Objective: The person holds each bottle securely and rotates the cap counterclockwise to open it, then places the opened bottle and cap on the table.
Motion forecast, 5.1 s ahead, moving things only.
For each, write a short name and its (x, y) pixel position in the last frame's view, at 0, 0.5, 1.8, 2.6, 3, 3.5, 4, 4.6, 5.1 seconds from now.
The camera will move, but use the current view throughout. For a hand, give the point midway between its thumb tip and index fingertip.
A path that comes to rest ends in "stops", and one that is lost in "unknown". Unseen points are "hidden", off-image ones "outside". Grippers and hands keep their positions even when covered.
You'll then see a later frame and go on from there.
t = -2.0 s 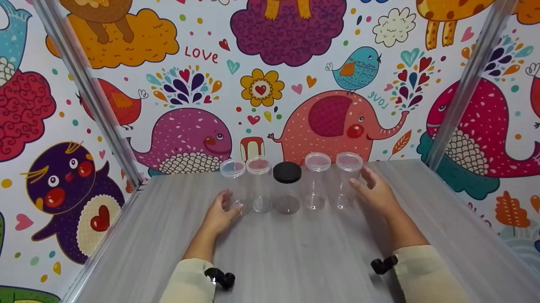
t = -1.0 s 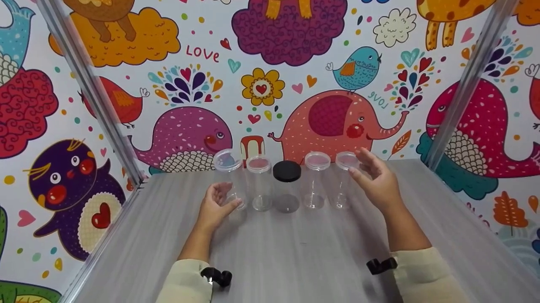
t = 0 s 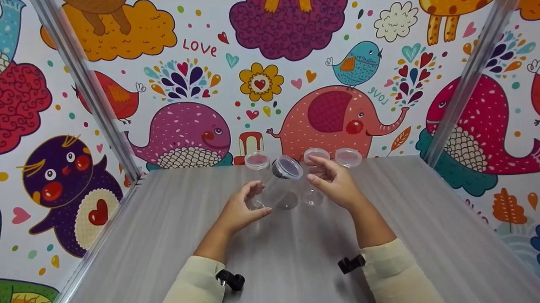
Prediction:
clear screw cap: (289, 167) (297, 170) (300, 176) stops
right hand: (307, 172) (293, 173) (296, 179) (298, 178) (301, 181) (301, 179) (299, 178) (302, 183) (303, 175)

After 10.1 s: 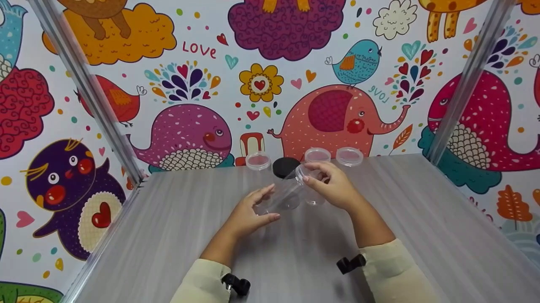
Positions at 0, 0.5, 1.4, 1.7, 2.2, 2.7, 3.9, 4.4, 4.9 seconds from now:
clear plastic bottle: (282, 192) (281, 192) (281, 192) (281, 192) (281, 192) (281, 192) (281, 192) (281, 192) (271, 184)
clear screw cap: (304, 175) (304, 176) (303, 175) (303, 175) (303, 175) (303, 175) (304, 176) (306, 175) (312, 167)

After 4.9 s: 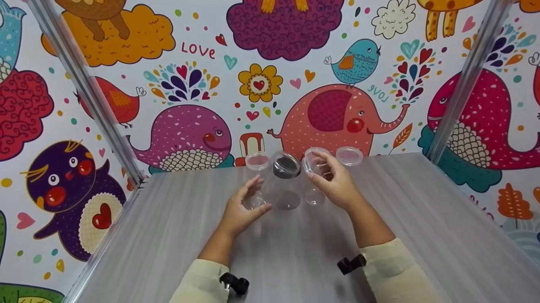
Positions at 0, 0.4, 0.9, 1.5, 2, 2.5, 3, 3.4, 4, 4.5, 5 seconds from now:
clear plastic bottle: (271, 184) (237, 168) (217, 167) (195, 175) (182, 181) (179, 183) (174, 185) stops
clear screw cap: (311, 167) (313, 166) (327, 171) (367, 161) (376, 162) (366, 175) (363, 184) stops
left hand: (265, 193) (235, 181) (218, 181) (196, 188) (182, 192) (178, 196) (173, 197) (170, 198) (162, 200) (192, 188) (220, 190)
right hand: (308, 168) (311, 170) (324, 172) (369, 160) (382, 161) (370, 176) (363, 188) (362, 190) (368, 184) (375, 169) (371, 154)

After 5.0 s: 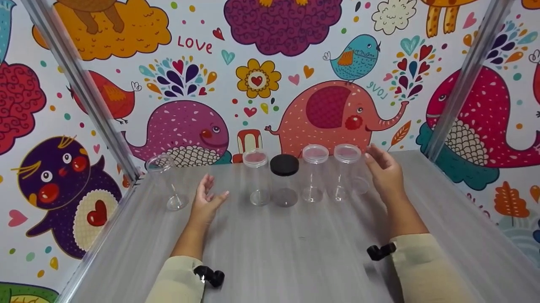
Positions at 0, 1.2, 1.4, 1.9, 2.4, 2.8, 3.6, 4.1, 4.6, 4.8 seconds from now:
clear plastic bottle: (257, 183) (257, 183) (258, 182) (258, 182) (257, 175) (263, 172) (271, 172) (273, 172) (276, 174) (276, 174)
clear screw cap: (256, 158) (256, 158) (256, 158) (256, 159) (261, 152) (275, 150) (294, 153) (297, 153) (301, 155) (301, 155)
left hand: (217, 187) (254, 190) (256, 189) (260, 190) (257, 186) (261, 182) (269, 184) (268, 182) (273, 185) (274, 185)
right hand: (369, 152) (333, 152) (331, 153) (323, 154) (314, 157) (304, 156) (291, 157) (297, 159) stops

